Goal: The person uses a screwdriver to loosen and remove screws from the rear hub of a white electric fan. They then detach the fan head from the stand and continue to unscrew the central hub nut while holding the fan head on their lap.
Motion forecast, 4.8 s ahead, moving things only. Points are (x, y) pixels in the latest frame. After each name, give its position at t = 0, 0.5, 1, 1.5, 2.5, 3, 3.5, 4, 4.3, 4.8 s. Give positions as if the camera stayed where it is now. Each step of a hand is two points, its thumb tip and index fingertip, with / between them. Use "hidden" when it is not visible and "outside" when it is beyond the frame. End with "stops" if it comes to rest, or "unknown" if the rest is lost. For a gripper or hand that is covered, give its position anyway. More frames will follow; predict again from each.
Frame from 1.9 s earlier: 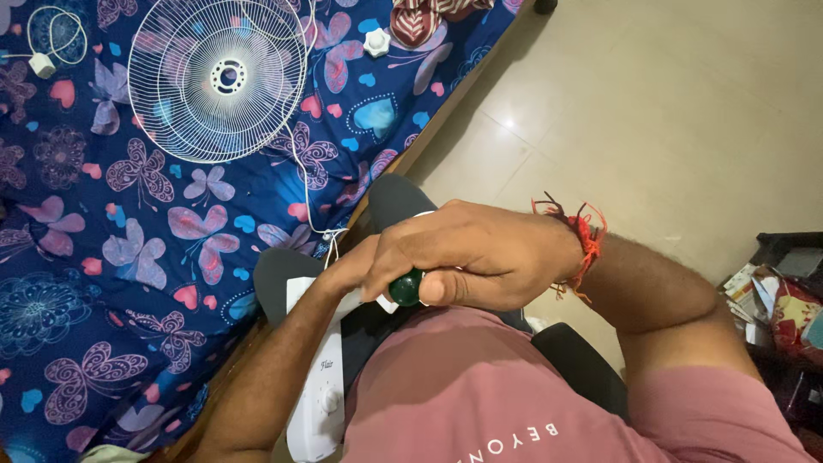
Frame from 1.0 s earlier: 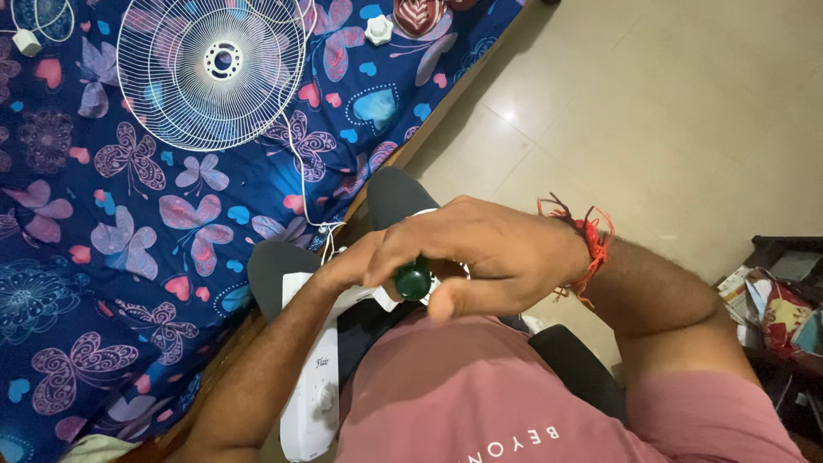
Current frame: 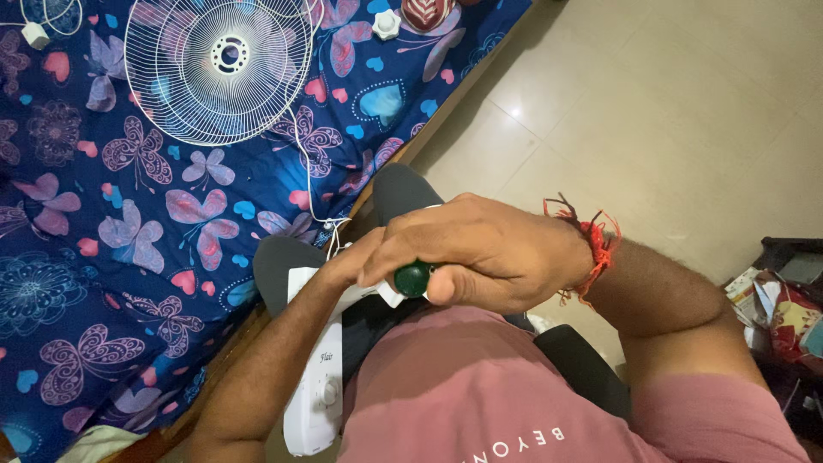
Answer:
green-handled screwdriver: (411, 279) (409, 287) (411, 285) (409, 278) (406, 275) (408, 278) (401, 283) (433, 310) (426, 294) (422, 298)
left hand: (414, 256)/(426, 247) (418, 260)/(427, 242) (416, 264)/(427, 238) (415, 262)/(426, 245) (414, 256)/(425, 241) (416, 259)/(425, 245) (391, 251)/(409, 238) (414, 248)/(424, 218) (415, 252)/(425, 236) (409, 262)/(422, 248)
right hand: (430, 310)/(397, 273) (440, 310)/(397, 288) (437, 305)/(391, 287) (428, 305)/(386, 278) (428, 303)/(395, 275) (430, 307)/(395, 282) (419, 316)/(389, 287) (455, 343)/(414, 317) (442, 340)/(400, 295) (446, 342)/(392, 300)

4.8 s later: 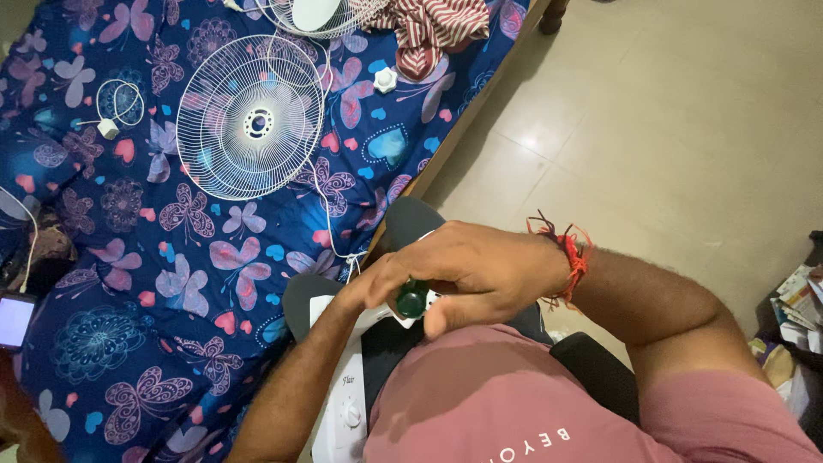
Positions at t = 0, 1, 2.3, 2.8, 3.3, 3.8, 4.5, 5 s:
green-handled screwdriver: (410, 301) (402, 309) (406, 294) (406, 303) (409, 298) hidden hidden (482, 254)
left hand: (425, 289)/(437, 274) (426, 280)/(435, 262) (424, 296)/(439, 268) (433, 282)/(444, 254) (439, 284)/(449, 248) (437, 283)/(450, 252) (434, 269)/(447, 247) (428, 253)/(437, 241)
right hand: (431, 336)/(388, 307) (423, 329)/(386, 312) (412, 330)/(389, 294) (415, 325)/(396, 309) (409, 323)/(398, 294) (400, 316)/(445, 309) (402, 296)/(419, 308) (440, 286)/(466, 280)

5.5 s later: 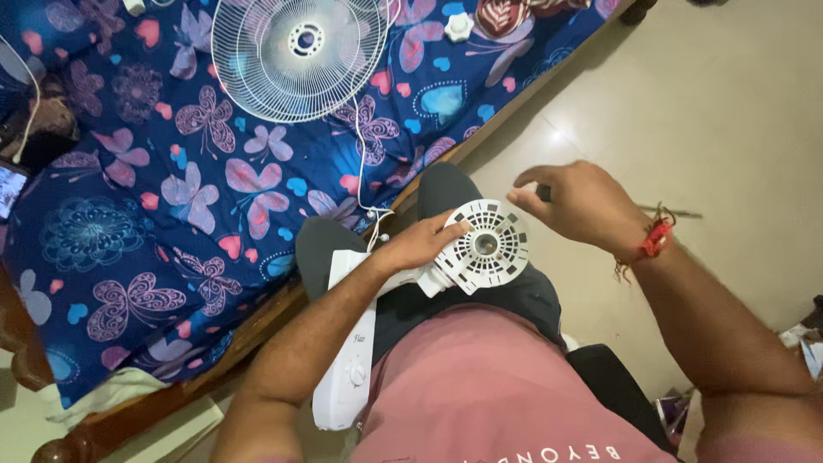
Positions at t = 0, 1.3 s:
white fan body with motor head and stand: (364, 320) (321, 267)
left hand: (465, 227)/(471, 217) (358, 142)/(372, 146)
right hand: (511, 201)/(517, 186) (405, 130)/(403, 126)

